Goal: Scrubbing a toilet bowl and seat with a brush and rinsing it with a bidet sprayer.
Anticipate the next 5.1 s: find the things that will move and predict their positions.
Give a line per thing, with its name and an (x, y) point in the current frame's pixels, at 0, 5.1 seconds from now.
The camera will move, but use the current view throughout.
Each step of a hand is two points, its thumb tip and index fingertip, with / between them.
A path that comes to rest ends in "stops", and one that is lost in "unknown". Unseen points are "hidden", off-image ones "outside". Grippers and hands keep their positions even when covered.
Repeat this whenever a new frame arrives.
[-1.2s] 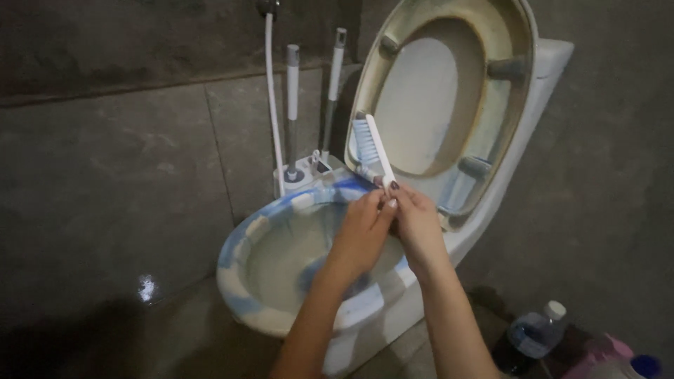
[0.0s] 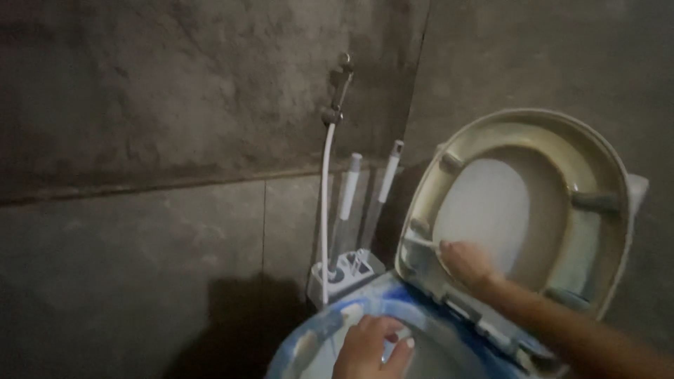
white hand brush with blue bristles: (430, 246) (470, 193)
left hand: (406, 348)/(398, 333) (391, 329)/(391, 323)
right hand: (451, 260)/(455, 258) (464, 220)/(470, 220)

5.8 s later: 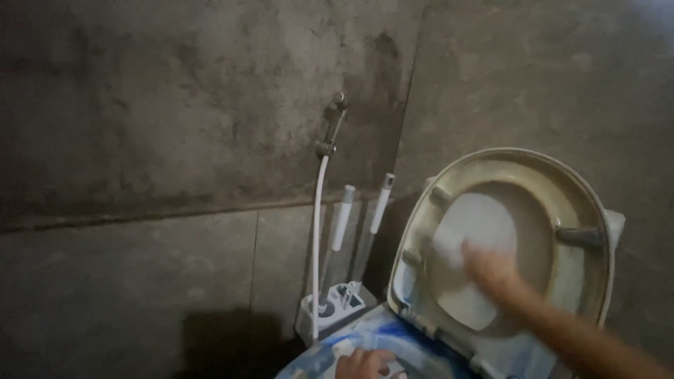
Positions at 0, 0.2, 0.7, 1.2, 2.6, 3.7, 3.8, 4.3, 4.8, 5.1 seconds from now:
white hand brush with blue bristles: (453, 251) (463, 231) (437, 261) (426, 262) (426, 297) (425, 347) (426, 344) (416, 339) (400, 314) (391, 304)
left hand: (394, 372)/(386, 361) (396, 373)/(386, 355) (389, 365)/(382, 352) (406, 373)/(392, 361) outside/(385, 370) outside/(386, 372) outside/(380, 369) (354, 366)/(343, 348) (344, 360)/(336, 347) (346, 371)/(336, 356)
right hand: (475, 264)/(473, 252) (480, 254)/(476, 243) (469, 277)/(467, 258) (454, 277)/(457, 270) (453, 303)/(452, 290) outside/(445, 347) outside/(443, 344) (438, 368)/(431, 343) (406, 351)/(406, 340) (390, 328)/(400, 316)

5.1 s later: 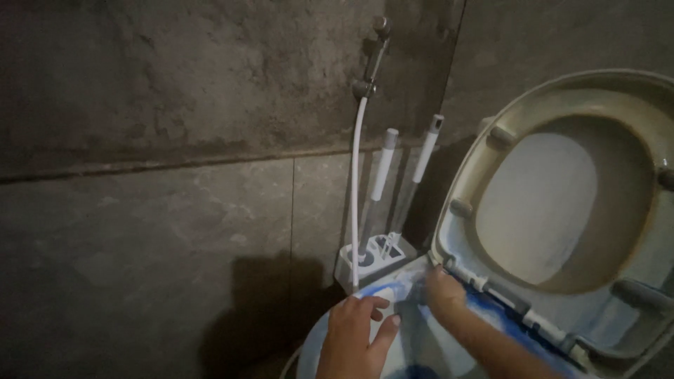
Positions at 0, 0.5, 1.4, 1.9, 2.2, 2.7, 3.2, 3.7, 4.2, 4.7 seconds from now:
white hand brush with blue bristles: (434, 262) (430, 257) (432, 258) (429, 259) (438, 271) (386, 268) (411, 259) (409, 265) (435, 259) (449, 267)
left hand: (395, 322)/(384, 309) (394, 322)/(384, 308) (395, 316)/(384, 302) (388, 318)/(377, 306) (382, 313)/(372, 304) (371, 315)/(362, 304) (354, 309)/(346, 300) (358, 299)/(351, 291) (363, 297)/(355, 287) (384, 310)/(372, 300)
right hand: (432, 285)/(442, 275) (433, 288)/(439, 278) (433, 287)/(440, 272) (430, 293)/(438, 264) (448, 300)/(450, 278) (413, 294)/(411, 286) (419, 289)/(418, 286) (427, 281)/(424, 280) (451, 281)/(448, 276) (481, 289)/(472, 300)

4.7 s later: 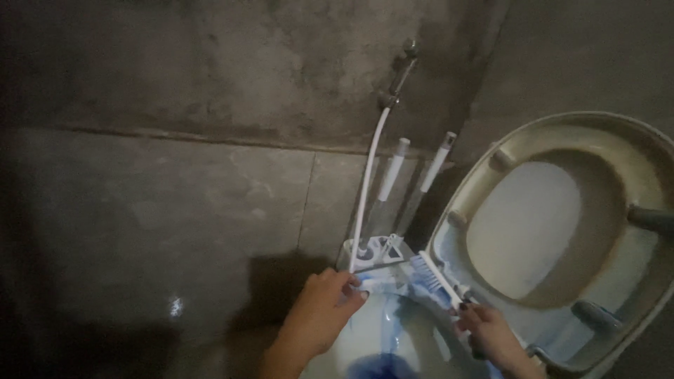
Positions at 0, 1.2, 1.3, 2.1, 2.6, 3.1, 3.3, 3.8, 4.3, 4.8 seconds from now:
white hand brush with blue bristles: (440, 281) (449, 280) (449, 279) (399, 276) (401, 263) (400, 256) (407, 257) (407, 257) (431, 279) outside
left hand: (363, 297)/(356, 288) (380, 301)/(374, 293) (382, 303)/(375, 294) (415, 316)/(427, 332) (403, 300)/(421, 329) (396, 289)/(413, 329) (399, 290)/(419, 328) (397, 290)/(412, 322) (443, 345)/(432, 372) (456, 364)/(438, 376)
right hand: (465, 307)/(456, 315) (464, 313)/(455, 318) (462, 312)/(454, 318) (415, 316)/(412, 313) (449, 301)/(429, 293) (495, 312)/(504, 324) (494, 308)/(498, 323) (430, 342)/(419, 343) (443, 320)/(440, 332) outside

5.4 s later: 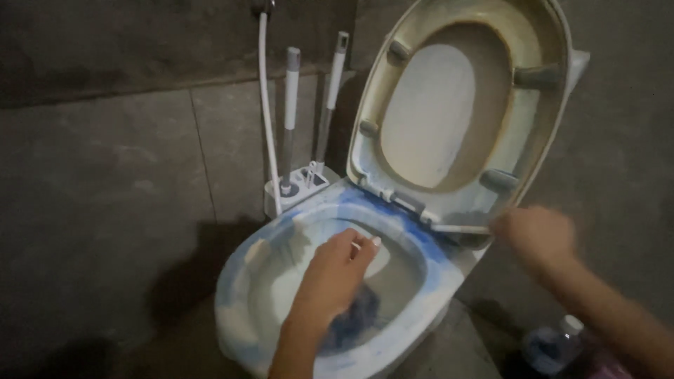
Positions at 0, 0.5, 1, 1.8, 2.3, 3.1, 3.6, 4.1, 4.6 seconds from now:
white hand brush with blue bristles: (463, 230) (479, 234) (505, 239) (483, 260) (449, 256) (531, 280) (469, 266) (464, 272) (457, 262)
left hand: (376, 241)/(366, 252) (370, 235)/(361, 242) (373, 234)/(364, 241) (367, 240)/(357, 246) (366, 242)/(357, 251) (373, 253)/(360, 257) (395, 269)/(382, 269) (399, 272)/(388, 270) (390, 268)/(379, 265)
right hand: (499, 231)/(511, 237) (512, 222)/(528, 228) (539, 237)/(551, 241) (518, 272)/(524, 295) (487, 258)/(495, 276) (557, 320)/(558, 325) (471, 288)/(469, 284) (454, 293)/(461, 294) (454, 284)/(455, 293)

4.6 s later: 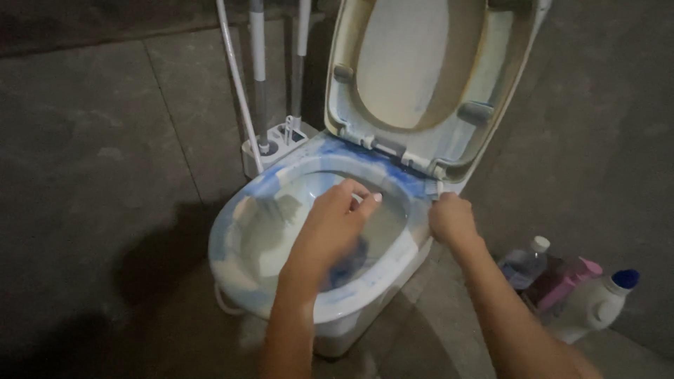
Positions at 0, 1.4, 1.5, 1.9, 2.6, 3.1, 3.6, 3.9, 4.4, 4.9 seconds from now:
white hand brush with blue bristles: (439, 191) (452, 193) (453, 196) (438, 192) (441, 201) (460, 182) (462, 177) (461, 175) (477, 168) (484, 165)
left hand: (378, 196)/(367, 197) (373, 202)/(364, 205) (372, 201)/(361, 204) (371, 199)/(361, 200) (364, 197)/(354, 201) (360, 194)/(353, 201) (352, 191)/(341, 201) (343, 187)/(331, 198) (332, 177)/(320, 187) (332, 174)/(323, 181)
right hand: (437, 211)/(439, 219) (447, 214)/(451, 218) (448, 217)/(454, 218) (436, 214)/(438, 216) (459, 236)/(460, 217) (505, 213)/(504, 212) (496, 184)/(495, 184) (500, 178)/(504, 173) (507, 171)/(512, 175) (508, 171)/(513, 175)

